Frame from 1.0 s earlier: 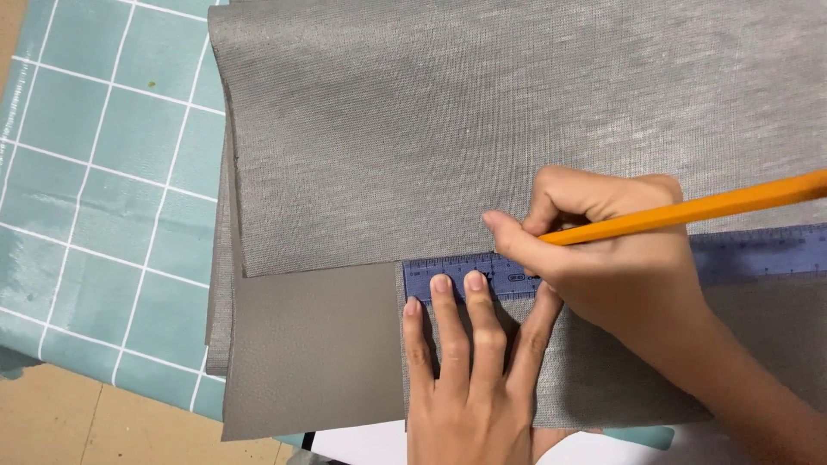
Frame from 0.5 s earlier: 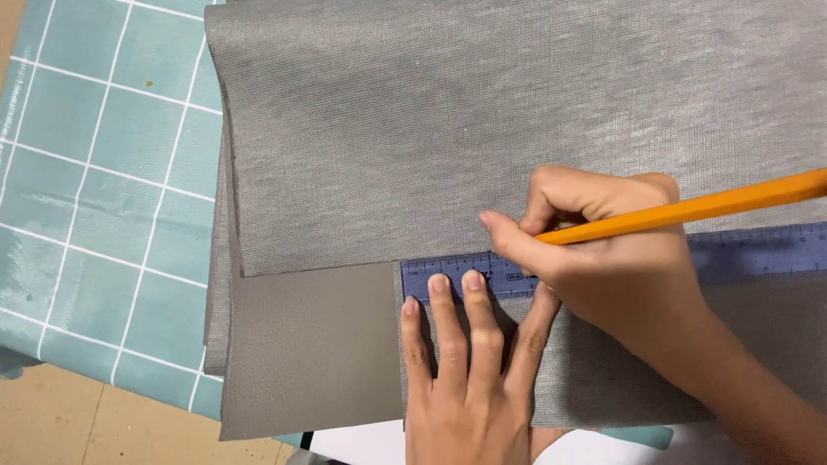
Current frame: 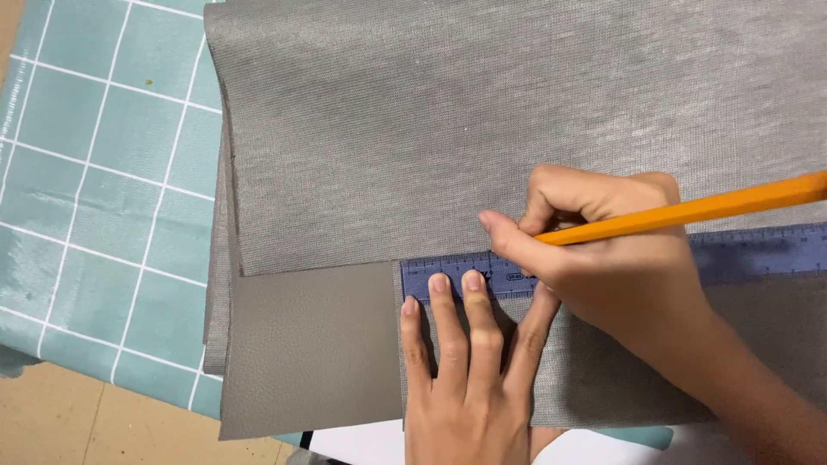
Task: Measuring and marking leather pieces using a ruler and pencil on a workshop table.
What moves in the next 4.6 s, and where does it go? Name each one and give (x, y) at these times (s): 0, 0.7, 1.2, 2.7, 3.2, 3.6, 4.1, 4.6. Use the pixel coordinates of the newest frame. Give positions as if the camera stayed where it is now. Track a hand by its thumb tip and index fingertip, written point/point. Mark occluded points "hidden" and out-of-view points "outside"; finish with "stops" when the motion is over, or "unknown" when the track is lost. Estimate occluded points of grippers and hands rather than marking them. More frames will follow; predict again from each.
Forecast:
orange pencil: (672, 216) (668, 206) (667, 223) (671, 207) (679, 202) (684, 202) (690, 204) (698, 207)
left hand: (545, 367)/(545, 277) (525, 353)/(546, 278) (523, 345)/(549, 278) (532, 351)/(549, 276) (596, 401)/(547, 279) (595, 398)/(548, 280) (572, 376)/(548, 280) (536, 356)/(549, 278)
right hand: (492, 215)/(561, 258) (493, 211)/(555, 246) (504, 208)/(571, 254) (536, 212)/(600, 242) (559, 214)/(610, 239) (555, 211)/(614, 240) (579, 213)/(634, 239) (593, 216)/(646, 240)

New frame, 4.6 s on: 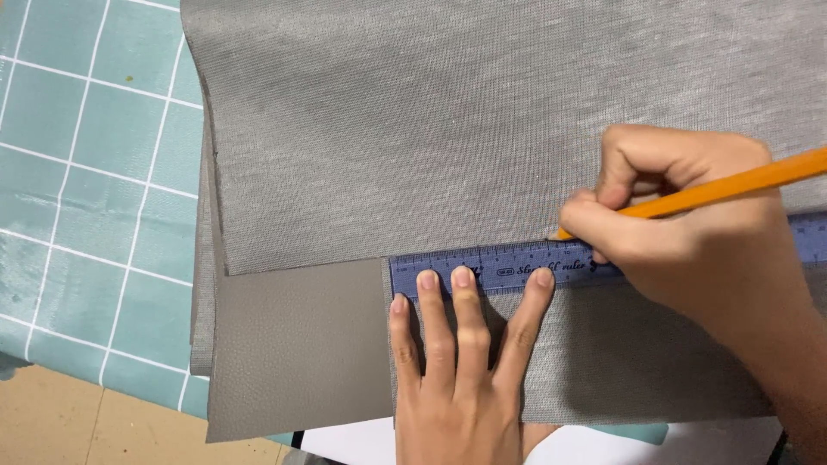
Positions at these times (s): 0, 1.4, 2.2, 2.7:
orange pencil: (691, 198) (709, 198) (592, 107) (454, 108)
left hand: (528, 353)/(541, 273) (588, 403)/(539, 274) (580, 401)/(538, 276) (519, 352)/(523, 285)
right hand: (585, 208)/(639, 232) (607, 200)/(652, 235) (520, 202)/(572, 212) (447, 213)/(477, 225)

